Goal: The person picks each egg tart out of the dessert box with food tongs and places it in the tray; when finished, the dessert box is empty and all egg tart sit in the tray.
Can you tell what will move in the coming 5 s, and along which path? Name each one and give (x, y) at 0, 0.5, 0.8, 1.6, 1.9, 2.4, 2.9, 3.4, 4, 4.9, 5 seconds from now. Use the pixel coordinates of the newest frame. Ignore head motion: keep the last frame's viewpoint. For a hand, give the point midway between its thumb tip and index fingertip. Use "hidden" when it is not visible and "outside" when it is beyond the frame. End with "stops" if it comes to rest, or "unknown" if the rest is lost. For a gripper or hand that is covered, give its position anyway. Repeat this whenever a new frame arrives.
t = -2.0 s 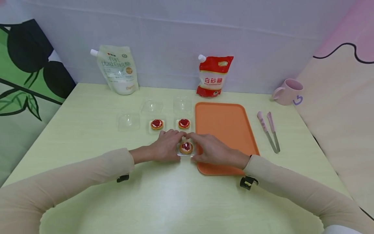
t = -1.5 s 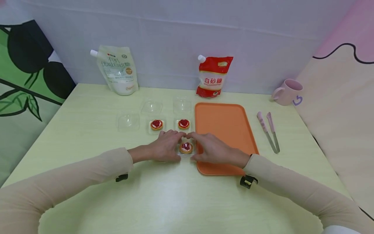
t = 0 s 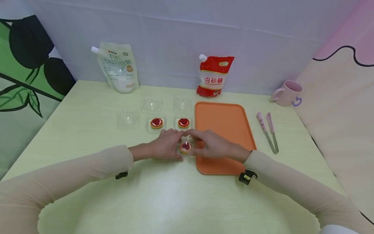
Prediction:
clear plastic dessert box lid: (186, 144) (187, 142) (188, 139) (189, 136) (193, 136) (197, 135) (197, 135) (195, 130) (187, 119) (173, 109) (170, 108)
left hand: (181, 147) (180, 146) (181, 144) (181, 141) (180, 141) (179, 147) (179, 148) (179, 131) (181, 113) (163, 103) (160, 103)
right hand: (181, 145) (182, 144) (185, 140) (188, 136) (192, 136) (195, 135) (196, 134) (195, 130) (191, 114) (176, 104) (173, 103)

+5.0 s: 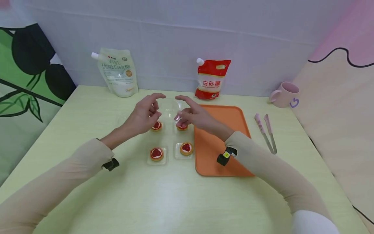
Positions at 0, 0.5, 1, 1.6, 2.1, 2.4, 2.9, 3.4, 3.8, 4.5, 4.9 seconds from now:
clear plastic dessert box lid: (168, 110) (150, 114) (135, 124) (129, 135) (128, 140) (127, 141) stops
left hand: (158, 106) (140, 111) (126, 119) (120, 131) (117, 135) (116, 136) (114, 137) (110, 134) (117, 120) (148, 124) (149, 124)
right hand: (171, 106) (151, 114) (138, 123) (132, 133) (129, 138) (128, 138) (129, 136) (140, 119) (163, 105) (210, 100) (232, 106)

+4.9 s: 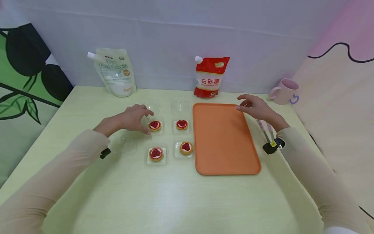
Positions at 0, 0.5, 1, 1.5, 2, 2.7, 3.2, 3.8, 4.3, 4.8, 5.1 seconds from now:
pink-tipped metal food tongs: (267, 132) (267, 132) (256, 131) (247, 131) (245, 129) (243, 129) (244, 119) (245, 107) (231, 106) (218, 105) (208, 102)
right hand: (231, 104) (253, 116) (256, 126) (259, 127) (258, 129) (260, 129) (261, 121) (263, 109) (261, 101) (250, 99) (236, 97)

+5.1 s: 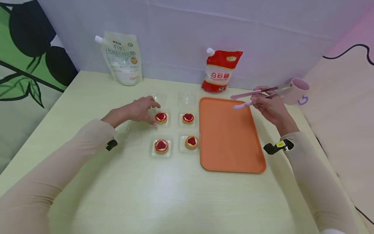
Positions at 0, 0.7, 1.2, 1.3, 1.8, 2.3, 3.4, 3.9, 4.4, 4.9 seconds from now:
pink-tipped metal food tongs: (262, 95) (201, 92) (182, 98) (181, 98) (175, 102) (173, 102) (175, 101) (175, 103) (176, 102) (184, 98)
egg tart with red topping: (161, 118) (161, 118) (161, 118) (161, 118) (161, 118) (161, 118) (162, 117) (162, 117) (162, 118) (167, 111)
right hand: (247, 94) (188, 94) (170, 100) (168, 101) (164, 104) (162, 105) (163, 105) (163, 107) (164, 106) (172, 101)

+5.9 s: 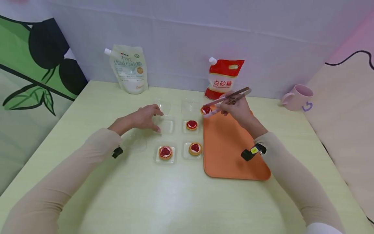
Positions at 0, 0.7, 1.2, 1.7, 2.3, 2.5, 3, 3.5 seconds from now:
pink-tipped metal food tongs: (227, 100) (239, 104) (238, 106) (237, 105) (238, 104) (238, 102) (236, 101) (225, 103)
egg tart with red topping: (206, 110) (220, 113) (220, 116) stops
right hand: (215, 101) (226, 104) (225, 105) (225, 105) (225, 103) (226, 103) (222, 101) (210, 106)

